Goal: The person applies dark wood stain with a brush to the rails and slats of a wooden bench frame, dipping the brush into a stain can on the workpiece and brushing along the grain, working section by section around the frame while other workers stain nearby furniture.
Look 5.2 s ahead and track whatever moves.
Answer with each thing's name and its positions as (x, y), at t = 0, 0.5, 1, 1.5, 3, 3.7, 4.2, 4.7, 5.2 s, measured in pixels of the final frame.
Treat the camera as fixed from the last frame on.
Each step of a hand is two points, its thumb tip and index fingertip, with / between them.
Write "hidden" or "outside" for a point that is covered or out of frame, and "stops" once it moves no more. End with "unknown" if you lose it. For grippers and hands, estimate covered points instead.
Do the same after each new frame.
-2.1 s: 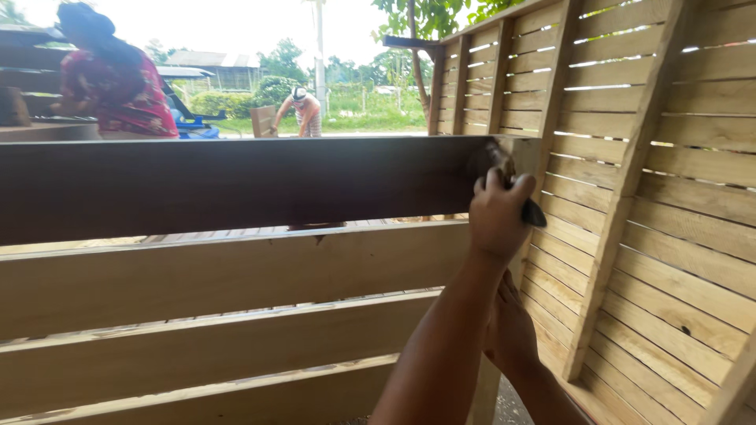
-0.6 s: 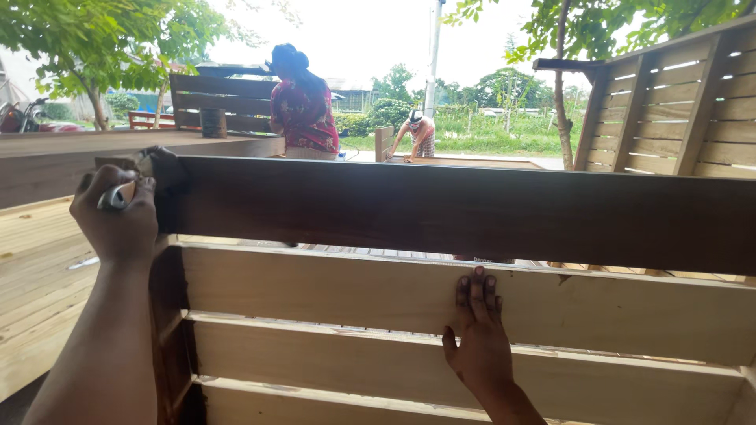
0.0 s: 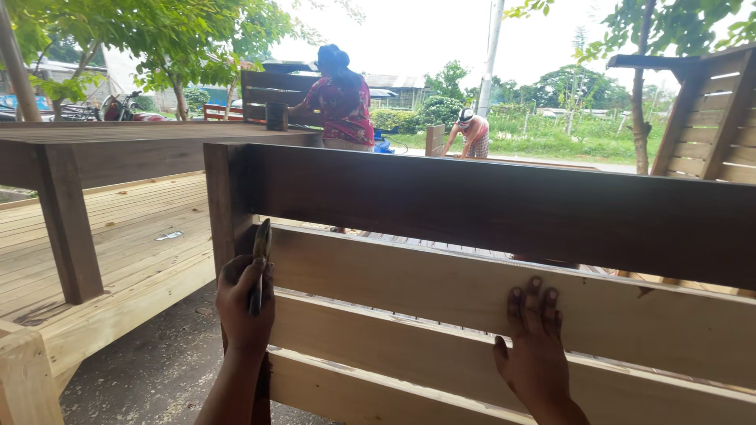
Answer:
black-handled paintbrush: (259, 262) (272, 253) (254, 234) (265, 242) (269, 231) (314, 224) (380, 239) (372, 221) (479, 239)
left hand: (268, 268)/(262, 257) (284, 267)/(284, 260) (269, 233)/(272, 227) (271, 245)/(287, 235) (285, 230)/(279, 213) (339, 228)/(339, 203) (399, 248)/(396, 234) (379, 216)/(392, 199) (497, 246)/(495, 221)
right hand: (496, 338)/(514, 286) (504, 344)/(515, 293) (508, 345)/(518, 294) (506, 345)/(516, 293) (430, 339)/(420, 278) (488, 317)/(497, 272) (484, 330)/(489, 274) (507, 329)/(508, 284) (494, 328)/(493, 288)

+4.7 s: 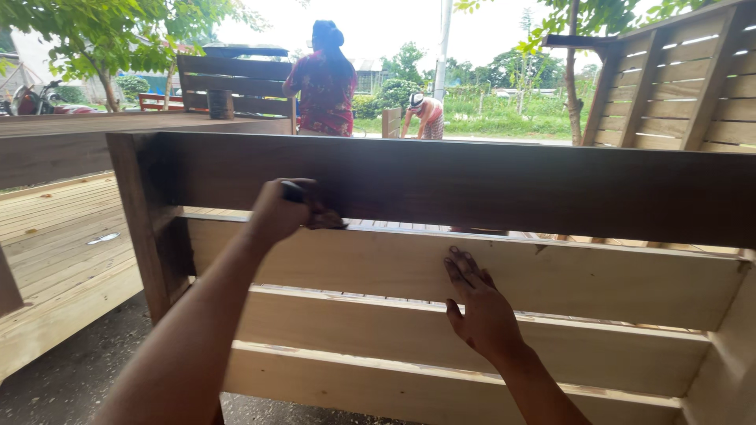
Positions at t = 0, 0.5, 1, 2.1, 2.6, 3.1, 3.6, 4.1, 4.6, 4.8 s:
black-handled paintbrush: (312, 207) (416, 218) (379, 204) (401, 208) (341, 202) (343, 236) (356, 269) (335, 230) (367, 204) (376, 196)
left hand: (319, 201)/(330, 184) (433, 223)/(430, 199) (382, 197)/(391, 181) (401, 207)/(408, 176) (341, 203)/(348, 171) (351, 249)/(341, 234) (349, 299)/(377, 272) (347, 235)/(341, 213) (389, 197)/(375, 209) (404, 192)/(384, 208)
right hand: (449, 301)/(448, 258) (437, 301)/(435, 263) (507, 283)/(520, 253) (510, 300)/(506, 264) (513, 301)/(511, 265) (510, 301)/(508, 267) (513, 304)/(513, 273) (517, 308)/(514, 274) (509, 307)/(509, 271) (508, 305)/(505, 267)

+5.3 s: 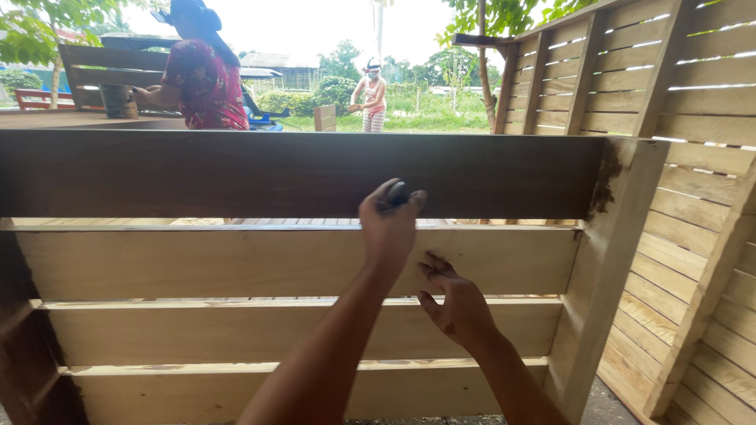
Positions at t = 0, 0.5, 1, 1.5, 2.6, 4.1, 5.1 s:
black-handled paintbrush: (398, 198) (345, 196) (277, 202) (323, 203) (397, 203) (556, 213) (560, 234)
left hand: (422, 191)/(410, 205) (352, 171)/(342, 182) (280, 171)/(267, 178) (336, 185)/(311, 184) (410, 186)/(393, 183) (560, 226)/(565, 219) (554, 241)/(582, 230)
right hand: (421, 295)/(422, 265) (451, 301)/(459, 269) (454, 291)/(465, 259) (463, 300)/(477, 265) (486, 294)/(506, 258) (462, 311)/(477, 270) (460, 313)/(480, 271)

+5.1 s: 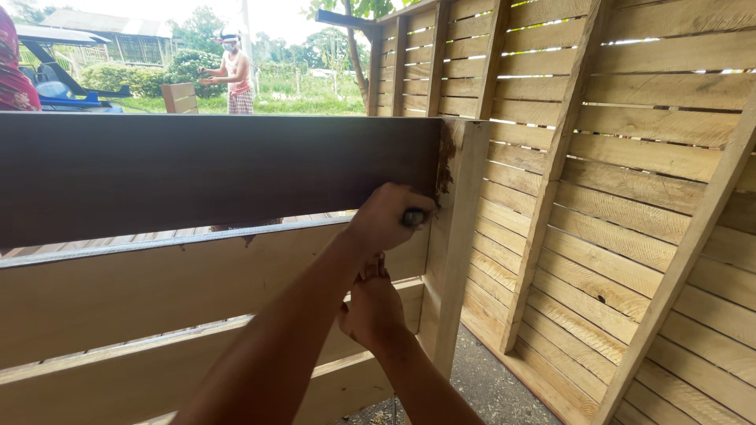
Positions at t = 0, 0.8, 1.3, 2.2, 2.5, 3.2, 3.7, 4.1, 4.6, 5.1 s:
black-handled paintbrush: (417, 214) (413, 208) (429, 194) (419, 172) (403, 166) (320, 159) (241, 163) (174, 168) (95, 174) (26, 176)
left hand: (412, 221)/(433, 209) (411, 212)/(434, 202) (425, 200)/(436, 195) (420, 182)/(430, 167) (399, 173)/(412, 164) (326, 159)/(326, 158) (244, 161)/(249, 159) (177, 163)/(184, 163) (96, 174)/(111, 174) (20, 179)/(41, 173)
right hand: (338, 302)/(353, 257) (352, 294)/(357, 255) (355, 278)/(359, 250) (352, 258)/(357, 226) (354, 247)/(361, 212) (353, 234)/(365, 200) (296, 230)/(311, 194) (265, 241)/(275, 204) (225, 259)/(221, 214) (237, 262)/(227, 221)

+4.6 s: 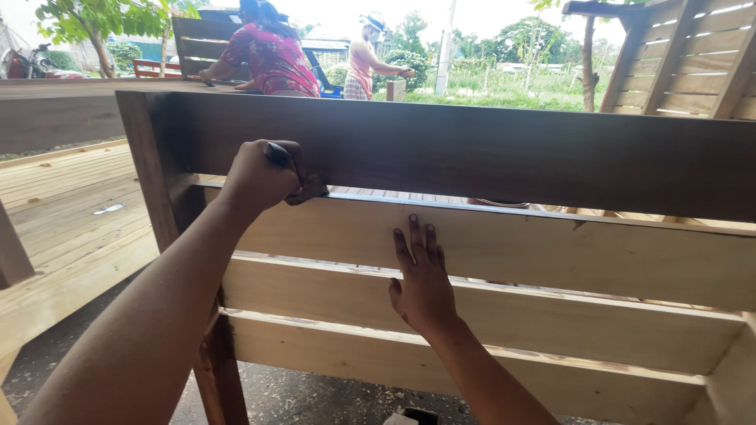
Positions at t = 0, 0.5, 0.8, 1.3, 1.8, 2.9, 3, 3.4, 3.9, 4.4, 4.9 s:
black-handled paintbrush: (293, 172) (243, 168) (174, 180) (274, 218) (496, 267) (651, 318) (657, 281) (642, 327) (644, 337) (677, 277) (595, 264)
left hand: (294, 172)/(306, 173) (238, 170)/(254, 165) (203, 176)/(192, 183) (291, 220)/(287, 211) (512, 278)/(508, 267) (659, 327)/(655, 324) (665, 287)/(659, 286) (643, 346)/(646, 339) (649, 364)/(649, 358) (682, 305)/(683, 302) (597, 292)/(597, 287)
right hand: (393, 282)/(399, 230) (404, 288)/(403, 238) (400, 291)/(399, 238) (405, 289)/(404, 246) (539, 292)/(539, 273) (685, 345)/(683, 332) (693, 344)/(688, 332) (696, 349)/(692, 338) (698, 348)/(695, 338) (715, 347)/(708, 334) (662, 324)/(661, 313)

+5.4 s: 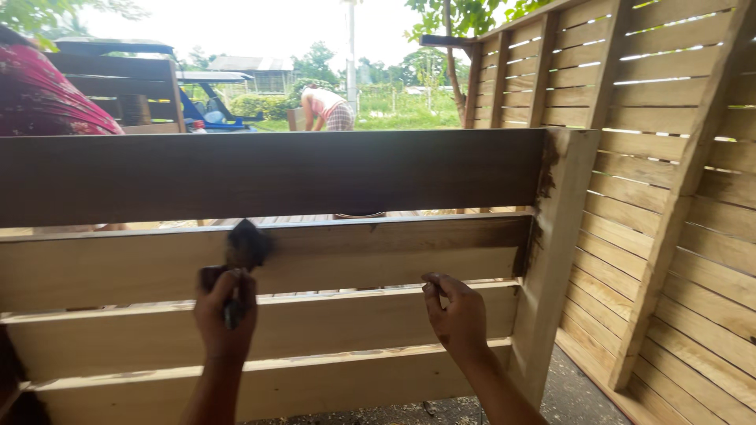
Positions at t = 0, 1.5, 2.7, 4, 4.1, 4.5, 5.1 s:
black-handled paintbrush: (240, 269) (332, 293) (244, 185) (359, 243) (363, 253) (365, 275) (353, 289)
left hand: (249, 276)/(242, 272) (343, 305)/(339, 305) (260, 167)/(249, 174) (365, 233)/(353, 236) (371, 243)/(363, 246) (376, 272)/(366, 270) (350, 281)/(347, 285)
right hand: (428, 284)/(427, 276) (484, 299)/(482, 293) (329, 184)/(328, 182) (401, 245)/(404, 251) (410, 260)/(414, 266) (445, 303)/(449, 308) (463, 322)/(469, 329)

